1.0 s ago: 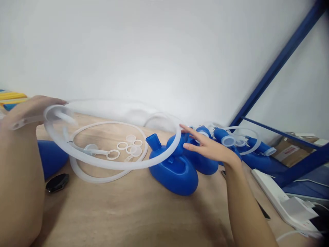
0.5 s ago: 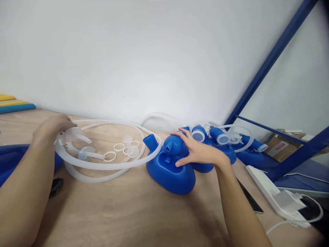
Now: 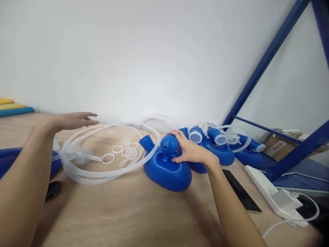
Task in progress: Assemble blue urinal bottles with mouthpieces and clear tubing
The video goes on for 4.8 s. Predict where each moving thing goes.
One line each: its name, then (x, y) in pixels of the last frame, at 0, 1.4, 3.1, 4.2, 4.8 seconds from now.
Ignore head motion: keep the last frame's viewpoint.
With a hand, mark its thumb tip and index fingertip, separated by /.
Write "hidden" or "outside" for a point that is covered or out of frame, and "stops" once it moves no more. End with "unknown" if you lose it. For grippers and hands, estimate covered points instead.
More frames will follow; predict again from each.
blue urinal bottle with mouthpiece: (168, 168) (176, 168) hidden (109, 132) (109, 132)
blue urinal bottle: (197, 165) (197, 165) (190, 160) (187, 162) (187, 162)
blue mouthpiece: (195, 134) hidden (188, 137) (189, 141) (190, 142)
clear cap with strap: (195, 137) hidden (185, 143) (190, 149) (191, 149)
clear corrugated tube: (157, 115) (157, 115) (157, 115) (143, 116) (140, 128)
right hand: (173, 160)/(165, 133) (183, 157)/(172, 125) (195, 152)/(195, 127) (185, 159)/(189, 128) (183, 157)/(191, 128)

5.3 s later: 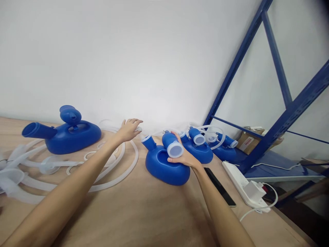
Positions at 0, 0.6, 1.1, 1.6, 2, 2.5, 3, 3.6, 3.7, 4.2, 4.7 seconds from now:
blue mouthpiece: (172, 143) (177, 144) (177, 146) (176, 144) (171, 146) (172, 146) (187, 133) (160, 125) (157, 124) (159, 120) (157, 120)
clear cap with strap: (175, 150) (183, 150) (184, 152) (180, 151) (175, 154) (176, 153) (197, 136) (147, 130) (145, 127) (148, 122) (147, 123)
white plastic ring: (146, 138) (150, 139) (145, 138) (105, 140) hidden hidden hidden hidden hidden hidden hidden
left hand: (142, 130)/(143, 125) (155, 141)/(148, 142) (154, 138)/(143, 143) (114, 139)/(111, 134) (155, 150)/(155, 143) (153, 150)/(157, 145) (153, 146)/(155, 139) (164, 135)/(162, 121) (161, 129)/(156, 116) (160, 126)/(153, 112) (158, 125)/(150, 114)
right hand: (166, 161)/(173, 129) (175, 161)/(174, 133) (174, 163)/(173, 133) (175, 165)/(176, 129) (170, 169)/(172, 130) (171, 169)/(167, 133) (184, 151)/(182, 120) (155, 149)/(167, 118) (155, 145)/(165, 130) (165, 135)/(165, 132) (159, 140)/(162, 133)

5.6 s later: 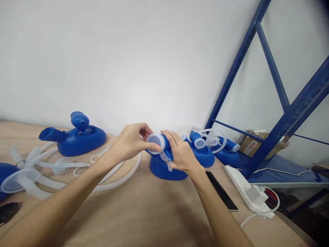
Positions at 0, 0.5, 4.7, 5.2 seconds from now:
blue mouthpiece: (164, 145) (167, 144) (177, 149) (148, 163)
clear cap with strap: (155, 143) (154, 143) (96, 175) (96, 175)
left hand: (162, 146)/(152, 139) (162, 148)/(147, 144) unknown
right hand: (164, 154)/(159, 131) (168, 152)/(162, 131) (183, 163)/(175, 125) (151, 171)/(169, 121)

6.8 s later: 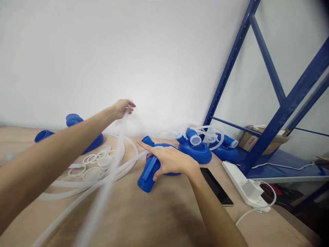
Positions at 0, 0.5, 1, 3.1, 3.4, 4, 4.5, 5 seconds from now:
blue mouthpiece: (150, 173) (197, 148) (242, 124) (105, 123) (108, 123) (110, 123) (104, 122) (96, 121)
clear corrugated tube: (114, 165) (127, 171) (141, 178) (153, 196) (152, 196) (150, 201) (135, 199) (133, 199)

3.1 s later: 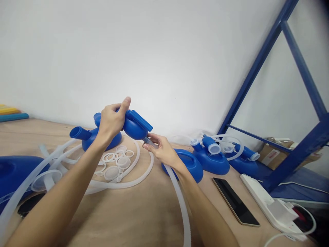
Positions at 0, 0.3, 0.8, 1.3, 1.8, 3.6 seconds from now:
blue mouthpiece: (135, 126) (135, 125) (136, 125) (131, 124) (125, 123) (91, 106)
clear corrugated tube: (182, 206) (177, 204) (175, 209) (163, 206) (163, 206) (176, 201)
left hand: (132, 100)/(129, 116) (129, 105)/(124, 118) (129, 108)/(128, 118) (124, 108)/(123, 114) (119, 107)/(121, 112) (82, 93)/(85, 97)
right hand: (143, 145)/(139, 136) (145, 143)/(141, 135) (138, 138)/(143, 129) (140, 137)/(143, 126) (136, 139)/(135, 122) (147, 144)/(142, 130)

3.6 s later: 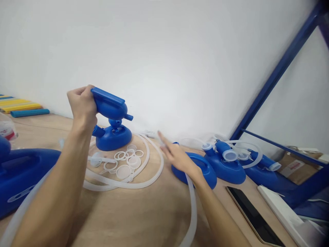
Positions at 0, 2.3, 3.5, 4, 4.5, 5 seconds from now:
blue urinal bottle: (198, 169) (195, 170) (193, 161) (175, 151) (167, 143) (166, 146)
blue mouthpiece: (109, 105) (142, 137) (189, 138) (178, 133) (169, 128) (171, 129)
clear corrugated tube: (193, 209) (104, 188) stops
blue urinal bottle with capped mouthpiece and tube: (227, 165) (227, 165) (227, 165) (227, 165) (226, 165) (215, 181)
left hand: (103, 93)/(105, 96) (147, 129)/(141, 125) (196, 164)/(184, 140) (176, 160)/(180, 149) (163, 152)/(166, 142) (194, 166)/(201, 152)
right hand: (161, 146)/(156, 132) (195, 167)/(191, 149) (188, 151)/(189, 144) (224, 137)/(223, 133) (226, 147)/(229, 144) (214, 164)/(203, 145)

